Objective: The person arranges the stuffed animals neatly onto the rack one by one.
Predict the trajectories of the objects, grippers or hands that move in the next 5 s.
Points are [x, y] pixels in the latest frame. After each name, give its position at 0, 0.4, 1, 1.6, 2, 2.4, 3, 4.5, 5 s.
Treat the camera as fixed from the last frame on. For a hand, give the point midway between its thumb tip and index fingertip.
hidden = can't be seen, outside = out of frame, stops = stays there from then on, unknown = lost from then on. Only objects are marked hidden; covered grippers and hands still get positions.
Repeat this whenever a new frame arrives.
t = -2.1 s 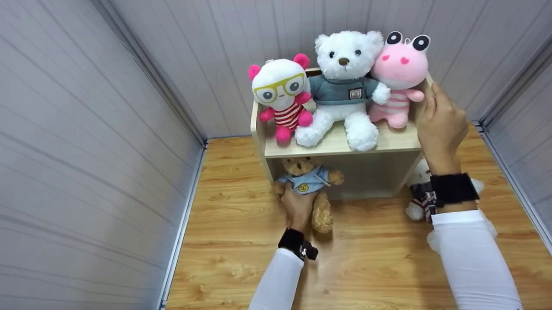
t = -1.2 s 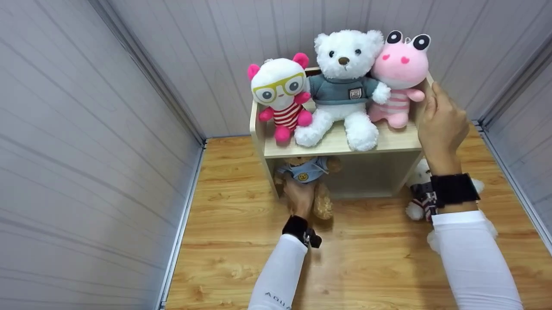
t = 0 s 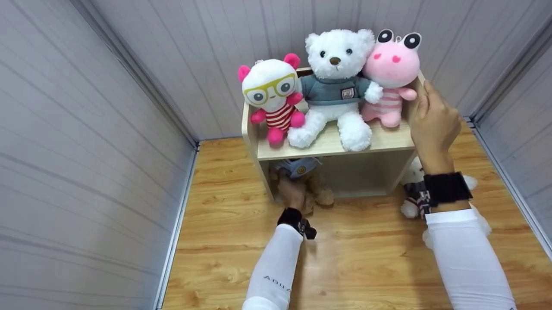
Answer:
left hand: [291, 171] [292, 166] [294, 165] [292, 167] [290, 169] [286, 174] [288, 175] [247, 122] [247, 116]

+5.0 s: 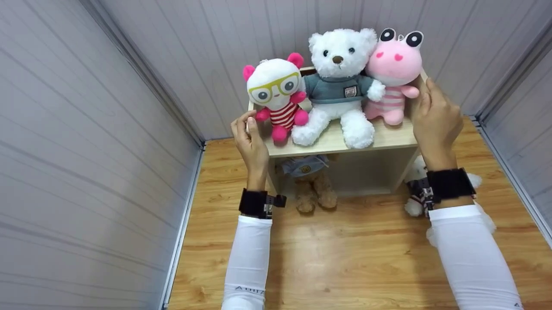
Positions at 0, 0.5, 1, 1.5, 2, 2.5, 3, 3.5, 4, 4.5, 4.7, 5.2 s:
white teddy bear in red striped sweater: [423, 194] [423, 194] [423, 194] [423, 194] [423, 194] [436, 196] [438, 197] [440, 199] [444, 203] [448, 209] [450, 212] [447, 217]
right hand: [422, 82] [422, 81] [424, 83] [453, 102] [444, 160] [441, 187] [442, 191] [442, 194] [445, 196] [450, 201] [452, 204] [448, 210]

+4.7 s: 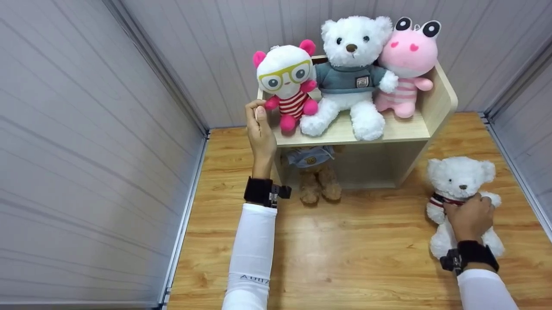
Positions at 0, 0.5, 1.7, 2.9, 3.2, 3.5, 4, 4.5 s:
white teddy bear in red striped sweater: [461, 206] [460, 211] [385, 201] [372, 173] [373, 169] [371, 165] [369, 160] [368, 156]
right hand: [458, 200] [453, 205] [380, 192] [369, 162] [370, 151] [370, 150] [369, 145] [368, 143]

